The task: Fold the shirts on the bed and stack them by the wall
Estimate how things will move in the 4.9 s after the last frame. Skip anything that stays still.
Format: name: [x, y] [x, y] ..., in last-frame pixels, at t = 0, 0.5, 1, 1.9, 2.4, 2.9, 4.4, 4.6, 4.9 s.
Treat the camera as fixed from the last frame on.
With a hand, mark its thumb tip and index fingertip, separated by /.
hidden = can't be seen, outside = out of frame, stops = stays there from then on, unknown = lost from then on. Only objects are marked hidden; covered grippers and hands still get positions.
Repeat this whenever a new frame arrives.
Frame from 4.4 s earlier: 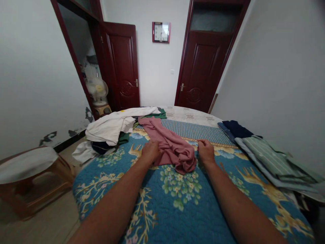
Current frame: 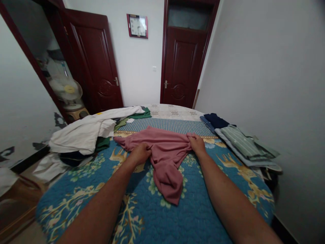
pink T-shirt: [164, 149] [155, 138] [156, 138] [151, 144] [153, 145] [157, 144] stops
left hand: [152, 151]/[151, 154] [136, 139]/[125, 130] [143, 157]/[142, 155] unknown
right hand: [190, 137]/[189, 138] [193, 136]/[190, 137] [192, 136]/[191, 135] [196, 134]/[194, 136] [188, 140]/[188, 138] [206, 134]/[205, 132] [200, 136]/[200, 132] [196, 139]/[197, 131] [195, 139]/[195, 134]

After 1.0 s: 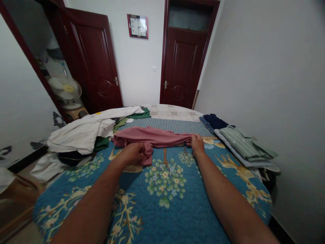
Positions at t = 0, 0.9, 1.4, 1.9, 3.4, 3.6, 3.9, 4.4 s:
pink T-shirt: [155, 138] [150, 144] [152, 145] [156, 144] [156, 146] stops
right hand: [191, 136]/[190, 135] [195, 134]/[193, 136] [187, 140]/[187, 139] [205, 134]/[204, 132] [199, 136]/[199, 132] [194, 139]/[196, 131] [194, 139]/[193, 134] [198, 138]/[199, 134]

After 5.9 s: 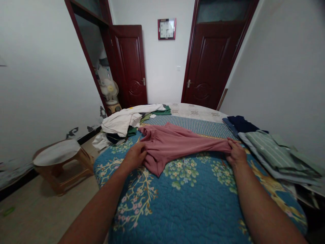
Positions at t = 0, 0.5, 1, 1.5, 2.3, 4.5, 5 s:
pink T-shirt: [175, 144] [174, 146] [175, 146] [172, 145] [169, 145] [176, 114] [179, 128]
left hand: [146, 152]/[147, 152] [143, 171]/[145, 170] [143, 144]/[141, 146] [140, 150]/[139, 140] unknown
right hand: [227, 140]/[228, 139] [227, 141]/[228, 138] [228, 142]/[229, 139] [221, 146]/[220, 142] [224, 150]/[221, 145] [232, 120]/[232, 116] [225, 146]/[222, 144]

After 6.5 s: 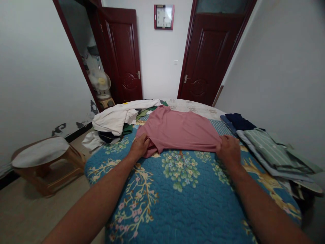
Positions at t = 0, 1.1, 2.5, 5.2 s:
right hand: [218, 145]/[217, 138] [166, 152]/[167, 154] [229, 147]/[228, 147] [233, 149]/[235, 146]

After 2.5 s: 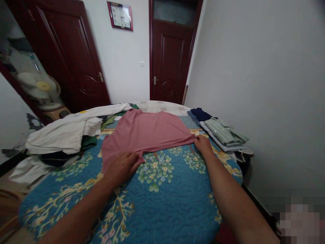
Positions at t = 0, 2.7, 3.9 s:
left hand: [139, 162]/[139, 157] [125, 159]/[124, 152] [131, 158]/[133, 159]

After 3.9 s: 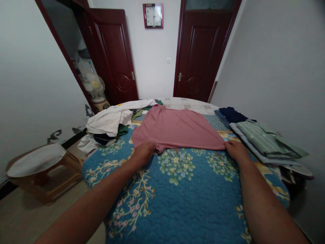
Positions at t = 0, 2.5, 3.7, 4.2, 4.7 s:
pink T-shirt: [175, 129] [174, 143] [173, 142] [173, 141] [174, 138]
left hand: [155, 148]/[156, 149] [135, 140]/[132, 140] [155, 157]/[158, 147] [160, 162]/[164, 150] [169, 153]/[170, 143]
right hand: [226, 143]/[224, 145] [211, 141]/[211, 136] [211, 143]/[210, 138] [183, 153]/[180, 145] [172, 152]/[168, 144]

